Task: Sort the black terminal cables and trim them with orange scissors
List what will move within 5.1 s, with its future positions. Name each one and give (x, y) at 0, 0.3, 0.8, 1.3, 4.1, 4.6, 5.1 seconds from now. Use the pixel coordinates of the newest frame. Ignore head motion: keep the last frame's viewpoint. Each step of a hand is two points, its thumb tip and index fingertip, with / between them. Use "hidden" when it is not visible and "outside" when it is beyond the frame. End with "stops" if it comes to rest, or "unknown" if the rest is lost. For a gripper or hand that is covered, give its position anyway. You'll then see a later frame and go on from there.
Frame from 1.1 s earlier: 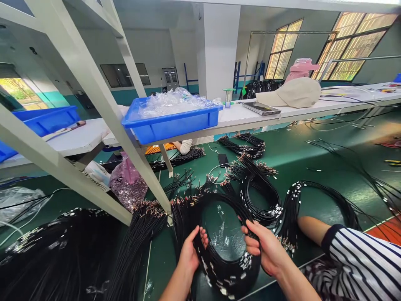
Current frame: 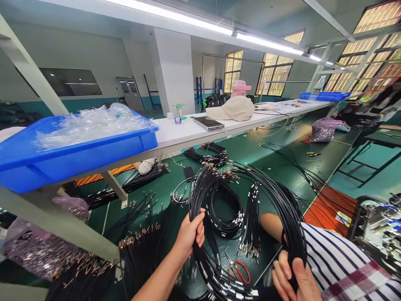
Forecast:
coiled black cable bundle with white labels: (246, 232) (238, 213) (229, 193) (225, 201) stops
black terminal cable bundle: hidden hidden hidden hidden (189, 277) (191, 264) (192, 257)
left hand: (204, 213)/(204, 210) (226, 193)/(225, 192) (222, 179)/(222, 180) (215, 188)/(214, 187) outside (198, 261)/(195, 258) (214, 275)/(210, 265)
right hand: (293, 256)/(290, 280) (265, 209)/(264, 221) (249, 185)/(244, 186) unknown

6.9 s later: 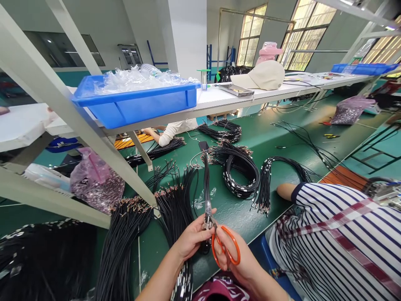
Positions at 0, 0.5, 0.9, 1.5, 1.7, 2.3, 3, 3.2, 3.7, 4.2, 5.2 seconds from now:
black terminal cable bundle: (204, 219) (208, 220) (209, 219) (210, 216) (210, 216) (210, 218) (214, 216) (214, 216) (215, 216) (217, 218) (209, 211)
orange-handled scissors: (224, 242) (227, 244) (226, 242) (225, 245) (225, 245) (226, 241) (230, 240) (230, 242) (231, 241) (234, 236) (238, 206)
left hand: (213, 232)/(215, 211) (216, 237)/(218, 211) (216, 237)/(219, 213) (219, 240)/(221, 214) (219, 242)/(221, 216) (220, 240)/(222, 216) (222, 241)/(224, 217) (221, 243)/(224, 219) (224, 244)/(226, 220) (225, 250)/(227, 224) (215, 215)/(210, 214)
right hand: (218, 227)/(217, 246) (217, 227)/(216, 236) (221, 226)/(219, 241) (221, 227)/(218, 240) (221, 228)/(218, 241) (223, 224)/(221, 235) (226, 224)/(224, 243) (225, 224)/(224, 242) (227, 223)/(227, 243) (231, 220)/(232, 238) (215, 196)/(206, 205)

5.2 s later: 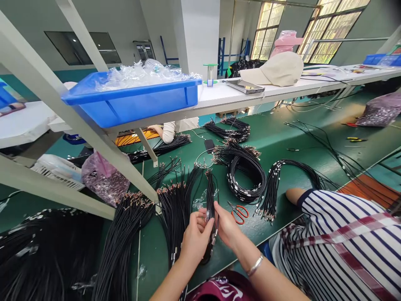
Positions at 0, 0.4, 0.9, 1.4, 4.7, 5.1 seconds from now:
black terminal cable bundle: (207, 216) (207, 218) (210, 218) (211, 217) (267, 140) (265, 143)
left hand: (213, 221)/(208, 218) (210, 214)/(214, 217) (216, 220)/(218, 224) (220, 226)/(220, 217) (262, 129)/(258, 127) (258, 134)/(255, 134)
right hand: (214, 200)/(205, 208) (215, 204)/(209, 211) (214, 208)/(212, 208) (217, 208)/(214, 209) unknown

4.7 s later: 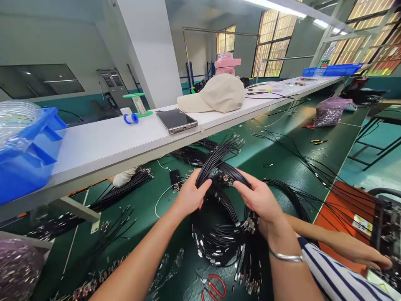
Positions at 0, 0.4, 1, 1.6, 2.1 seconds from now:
black terminal cable bundle: (222, 196) (224, 195) (217, 217) (216, 217) (216, 227)
left hand: (213, 182)/(210, 175) (213, 185)/(211, 181) (205, 204)/(203, 196) (205, 203)/(202, 199) (203, 257)/(194, 234)

